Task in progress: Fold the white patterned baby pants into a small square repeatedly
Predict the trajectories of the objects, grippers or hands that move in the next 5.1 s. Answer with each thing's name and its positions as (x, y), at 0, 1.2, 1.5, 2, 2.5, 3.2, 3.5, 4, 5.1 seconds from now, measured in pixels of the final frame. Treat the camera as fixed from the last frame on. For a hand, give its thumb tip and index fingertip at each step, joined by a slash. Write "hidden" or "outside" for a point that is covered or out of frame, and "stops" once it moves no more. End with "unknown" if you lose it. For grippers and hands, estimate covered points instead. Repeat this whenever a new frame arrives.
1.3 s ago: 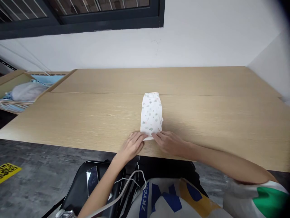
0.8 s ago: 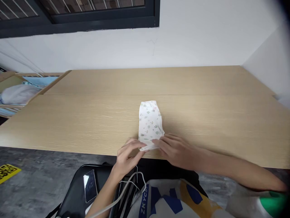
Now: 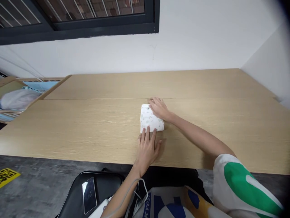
white patterned baby pants: (151, 119) (151, 120) (151, 118) (150, 112) (149, 109) (149, 109) (148, 109) (149, 109) (154, 113)
left hand: (159, 141)/(156, 129) (155, 140)/(153, 130) (145, 133)/(147, 130) (145, 122)/(142, 119) (142, 107)/(141, 103) (148, 113)/(142, 106) (148, 113)/(141, 106) (149, 113)/(142, 103) (149, 114)/(147, 110)
right hand: (149, 106)/(146, 103) (148, 112)/(143, 106) (156, 133)/(154, 122) (156, 113)/(156, 113) (156, 105)/(157, 102) (152, 112)/(150, 104) (152, 112)/(151, 104) (152, 114)/(151, 103) (155, 103)/(158, 97)

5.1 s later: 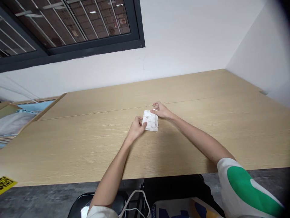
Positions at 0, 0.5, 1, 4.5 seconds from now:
left hand: (146, 122)/(143, 119) (157, 132)/(158, 128) (157, 133)/(159, 127) unknown
right hand: (150, 111)/(152, 105) (143, 122)/(137, 117) (150, 118)/(146, 111) unknown

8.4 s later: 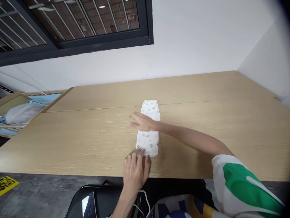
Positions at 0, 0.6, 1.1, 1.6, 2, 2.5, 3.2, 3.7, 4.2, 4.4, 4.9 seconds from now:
white patterned baby pants: (149, 131) (149, 126) (148, 129) (149, 129) (149, 129) (154, 136) (160, 134) (157, 132) (157, 127) (158, 131) (158, 130)
left hand: (145, 158)/(145, 152) (149, 165)/(150, 154) (148, 166)/(149, 153) (148, 167)/(150, 154) (149, 166)/(150, 154) (154, 178)/(160, 169) (153, 158)/(154, 152) (167, 157)/(162, 144) (168, 159)/(162, 146) (167, 158)/(162, 143) (155, 148)/(156, 142)
right hand: (131, 123)/(128, 118) (139, 151)/(131, 142) (141, 123)/(136, 116) (143, 109)/(140, 103) (144, 112)/(139, 104) (166, 181)/(160, 166) (162, 122)/(159, 121) (153, 128)/(147, 120) (151, 144)/(142, 136) (151, 132)/(144, 125) (160, 132)/(157, 126)

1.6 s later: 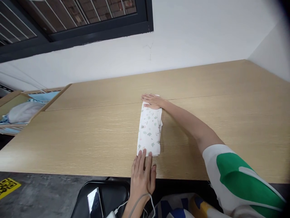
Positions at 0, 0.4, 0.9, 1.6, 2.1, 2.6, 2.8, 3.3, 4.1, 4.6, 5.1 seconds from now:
white patterned baby pants: (150, 127) (150, 127) (156, 135) (162, 133) (159, 131) (159, 125) (160, 129) (160, 128) (156, 116) stops
left hand: (150, 166)/(151, 154) (151, 165)/(152, 153) (156, 178)/(163, 170) (156, 159)/(156, 153) (170, 157)/(165, 142) (171, 158)/(164, 145) (170, 158)/(165, 142) (157, 147)/(158, 141) (148, 116)/(147, 112) (159, 120)/(156, 108) (160, 121)/(152, 110)
right hand: (144, 106)/(141, 99) (144, 108)/(139, 100) (169, 181)/(162, 166) (164, 120)/(161, 119) (154, 126)/(148, 118) (152, 143)/(143, 135) (152, 130)/(145, 122) (162, 130)/(158, 123) (163, 110)/(164, 109) (157, 118)/(154, 108) (159, 120)/(160, 108)

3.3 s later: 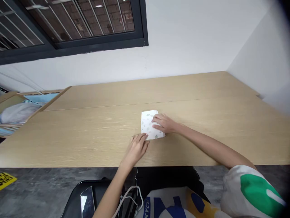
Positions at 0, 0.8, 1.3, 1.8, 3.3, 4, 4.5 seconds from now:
white patterned baby pants: (151, 125) (149, 117) (149, 116) (150, 117) (153, 117) (157, 120) (157, 117)
left hand: (148, 142)/(149, 137) (142, 116)/(141, 113) (151, 119)/(149, 110) (152, 121)/(145, 111) (155, 125)/(151, 113) (153, 121)/(150, 115) (162, 135)/(161, 130)
right hand: (153, 127)/(151, 122) (155, 111)/(156, 110) (149, 117)/(147, 109) (151, 119)/(153, 110) (159, 122)/(153, 112) (158, 108)/(162, 101) (151, 124)/(146, 120)

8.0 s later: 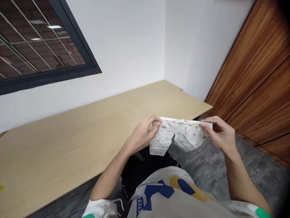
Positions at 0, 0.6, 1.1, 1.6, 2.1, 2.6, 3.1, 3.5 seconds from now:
white patterned baby pants: (178, 133) (176, 138) (161, 137) (129, 137) (131, 135) (127, 127) (125, 125) (125, 124)
left hand: (158, 123)/(161, 124) (153, 122)/(157, 120) (133, 131)/(140, 128) (92, 135)/(105, 133) (110, 126)/(112, 123) (113, 120)/(111, 117) (113, 118)/(111, 116) (117, 115)/(118, 114)
right hand: (202, 124)/(202, 122) (201, 125)/(201, 124) (194, 124)/(191, 118) (157, 116)/(149, 117) (136, 114)/(135, 116) (129, 112)/(129, 113) (129, 109)/(128, 109) (128, 107)/(127, 108)

